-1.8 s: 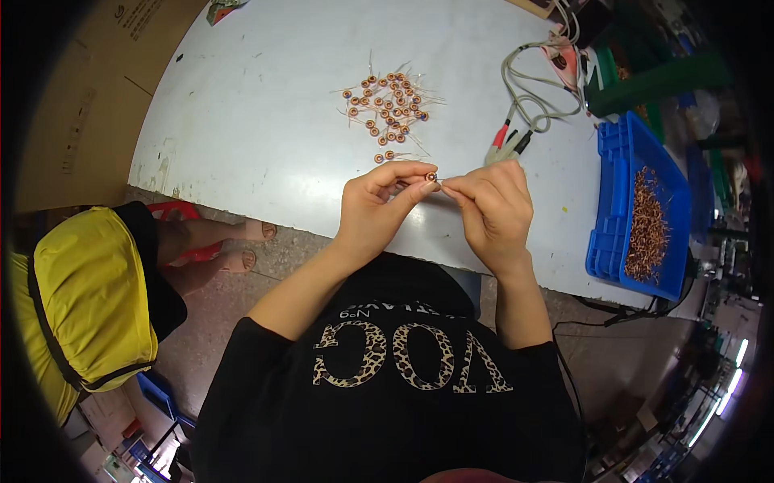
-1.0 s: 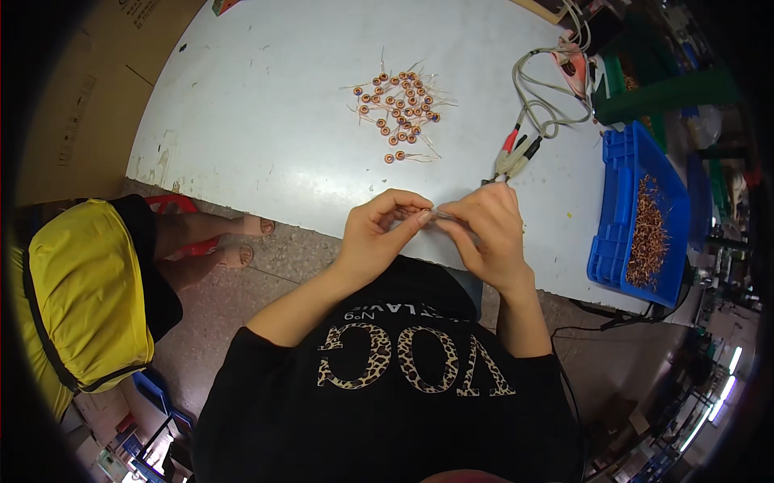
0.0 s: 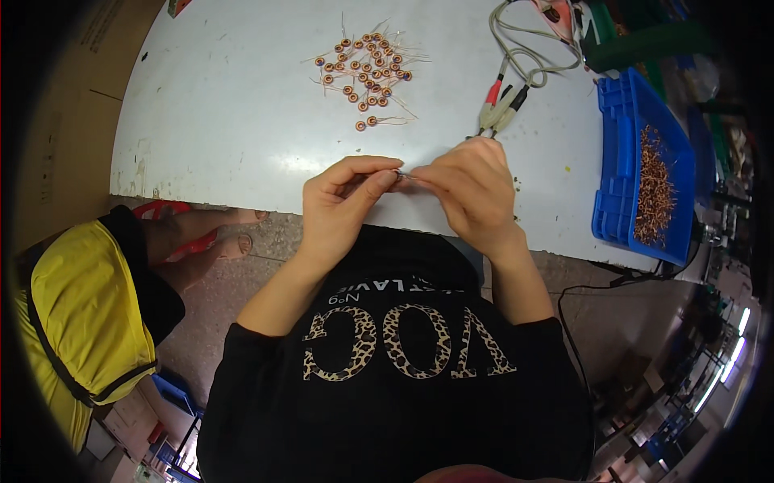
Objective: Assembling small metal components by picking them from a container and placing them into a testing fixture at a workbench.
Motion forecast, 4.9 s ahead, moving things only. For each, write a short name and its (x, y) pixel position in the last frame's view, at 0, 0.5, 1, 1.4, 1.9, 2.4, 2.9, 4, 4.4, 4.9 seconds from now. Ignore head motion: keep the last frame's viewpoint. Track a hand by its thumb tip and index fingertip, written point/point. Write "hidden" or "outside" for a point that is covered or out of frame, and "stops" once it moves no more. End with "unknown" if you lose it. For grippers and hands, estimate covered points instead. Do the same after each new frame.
small copper coil with wire leads: (360, 126) (357, 128) (395, 162) (425, 157) (461, 153) hidden hidden hidden hidden hidden
left hand: (391, 180)/(392, 161) (359, 137)/(355, 126) (386, 163)/(383, 166) (418, 157)/(418, 156) (457, 162)/(462, 145) (460, 161)/(470, 148) (497, 148)/(501, 146) (456, 163)/(451, 157) (471, 160)/(470, 165) (479, 159)/(476, 148)
right hand: (424, 183)/(419, 175) (662, 196)/(669, 196) (446, 165)/(441, 154) (450, 153)/(447, 146) (471, 166)/(467, 162) (493, 164)/(489, 157) (512, 129)/(507, 125) (584, 133)/(583, 126) (480, 116)/(481, 110) (485, 124)/(490, 114)

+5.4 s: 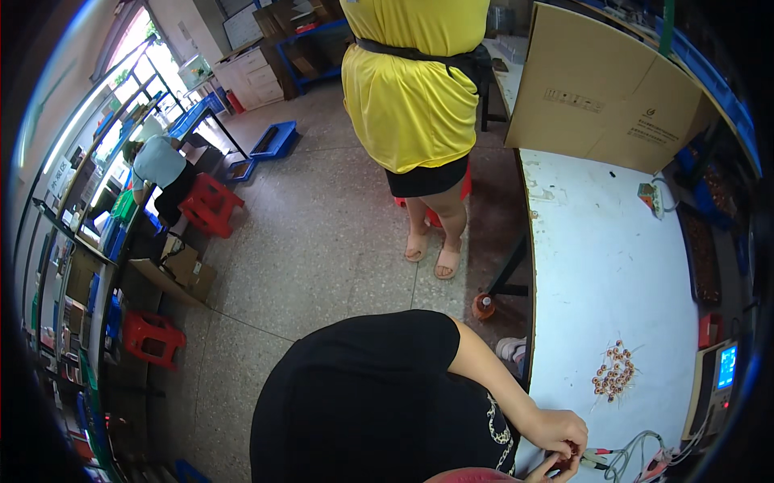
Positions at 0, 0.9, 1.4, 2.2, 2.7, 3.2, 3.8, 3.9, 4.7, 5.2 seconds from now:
small copper coil with wire leads: (598, 381) (598, 381) (598, 381) (591, 376) (579, 424) (572, 444) (576, 441) (570, 447) (575, 448) (569, 452)
left hand: (567, 455)/(572, 456) (562, 449)/(572, 452) (561, 451)/(569, 455) (584, 375)/(590, 369) (573, 420)/(576, 419) (562, 433)/(573, 436) (565, 435)/(582, 430) (562, 438)/(581, 436) (567, 442)/(579, 443) (561, 445)/(570, 451)
right hand: (561, 454)/(574, 452) (556, 465)/(562, 463) (554, 464)/(560, 463) outside (571, 450)/(580, 447) (560, 452)/(569, 449) (561, 452)/(566, 453) (558, 453)/(563, 454) (558, 457)/(563, 459) (559, 463)/(564, 462)

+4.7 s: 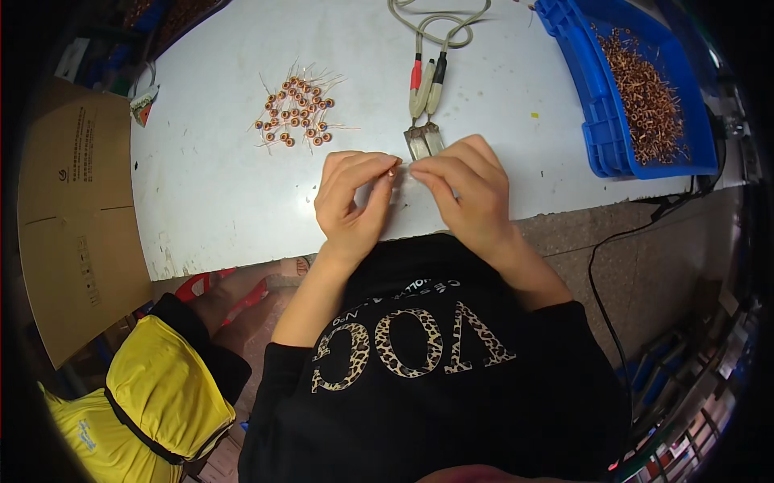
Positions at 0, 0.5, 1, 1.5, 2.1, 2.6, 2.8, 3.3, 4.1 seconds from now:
small copper coil with wire leads: (394, 169) (415, 151) (414, 156) (414, 157) hidden hidden hidden hidden hidden
small copper coil with wire leads: (317, 141) (317, 141) (317, 141) (317, 141) (336, 143) (354, 146) (392, 163) (413, 156) (424, 152)
left hand: (392, 175)/(387, 160) (410, 159)/(416, 144) (409, 163)/(417, 148) (411, 162)/(417, 147) (342, 145)/(338, 132) (353, 162)/(352, 148) (388, 173)/(386, 155) (408, 165)/(411, 149) (417, 158)/(422, 147)
right hand: (422, 174)/(420, 173) (442, 146)/(438, 141) (442, 150)/(438, 146) (441, 151)/(437, 146) (615, 103)/(616, 90) (423, 148)/(413, 137) (417, 150)/(406, 148) (434, 156)/(425, 152) (440, 154)/(435, 149)

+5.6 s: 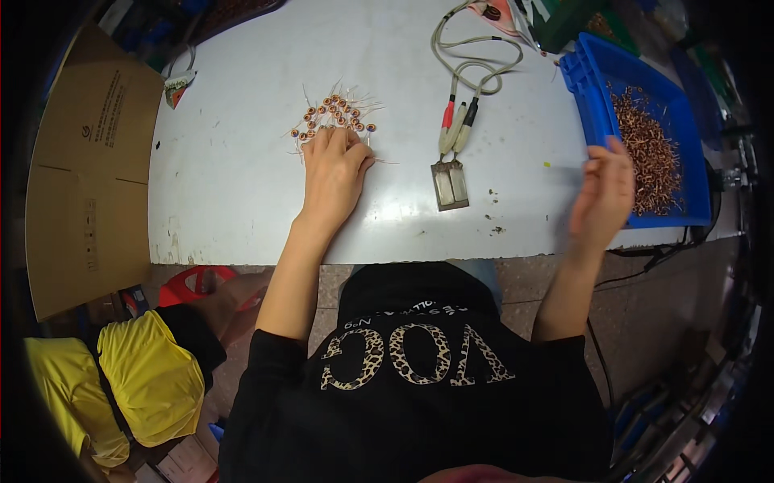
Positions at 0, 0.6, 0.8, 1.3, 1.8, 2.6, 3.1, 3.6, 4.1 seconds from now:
small copper coil with wire leads: hidden (437, 207) (440, 199) (439, 182) (437, 179) hidden hidden hidden hidden
small copper coil with wire leads: (357, 168) (357, 168) (357, 168) (357, 168) (357, 168) (371, 172) (429, 196) (440, 176) (442, 184)
left hand: (368, 156)/(366, 153) (433, 196)/(437, 194) (438, 195)/(440, 186) (433, 188)/(436, 183) (441, 194)/(441, 186) (369, 181)/(363, 171) (425, 201)/(427, 191) (437, 185)/(440, 172) (436, 194)/(441, 178)
right hand: (604, 156)/(605, 140) (454, 191)/(449, 182) (456, 191)/(452, 185) (464, 185)/(462, 178) (463, 188)/(461, 184) (521, 168)/(517, 158) (454, 193)/(446, 188) (464, 184)/(463, 178) (464, 187)/(464, 185)

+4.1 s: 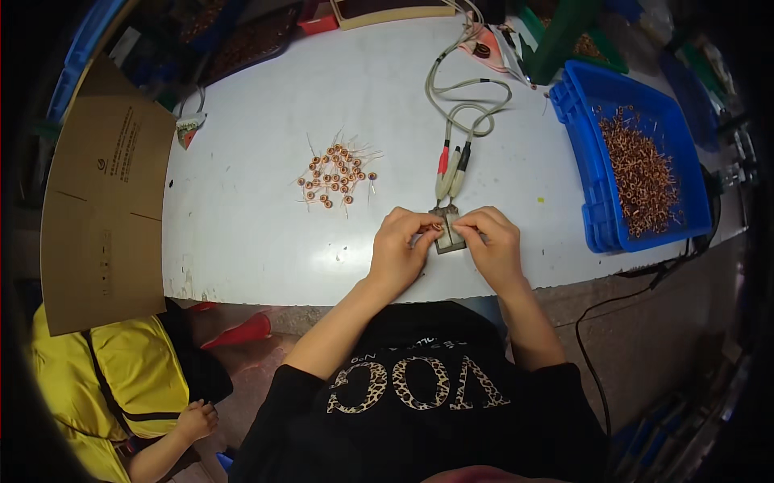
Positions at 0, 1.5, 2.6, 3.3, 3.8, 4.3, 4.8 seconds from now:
small copper coil with wire leads: (373, 176) hidden (381, 194) (415, 217) (435, 231) (439, 231) (431, 225)
left hand: (434, 235)/(438, 220) (377, 180)/(373, 176) (371, 200)/(378, 189) (427, 236)/(434, 226) (429, 234)/(434, 228) (431, 236)/(438, 229) (431, 233)/(435, 223)
right hand: (461, 227)/(461, 225) (558, 190)/(552, 181) (408, 220)/(402, 208) (446, 228)/(440, 220) (458, 226)/(456, 222) (461, 228)/(455, 225) (451, 236)/(449, 233)

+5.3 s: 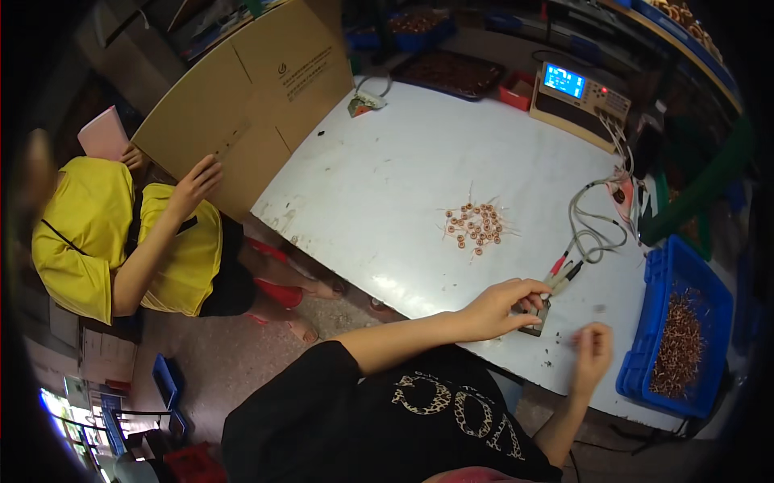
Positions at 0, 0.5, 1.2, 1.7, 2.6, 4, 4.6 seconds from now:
small copper coil with wire leads: (478, 251) (478, 251) (478, 251) (507, 263) (519, 302) (531, 308) hidden
left hand: (533, 317)/(544, 299) (465, 257)/(463, 252) (478, 264)/(480, 259) (496, 272)/(504, 266) (509, 306)/(520, 291) (520, 313)/(529, 305) (504, 289)/(504, 274)
right hand: (581, 330)/(580, 329) (592, 317)/(588, 308) (537, 314)/(532, 309) (533, 316)/(528, 311) (517, 316)/(518, 312) (537, 320)/(538, 315) (601, 328)/(602, 320)

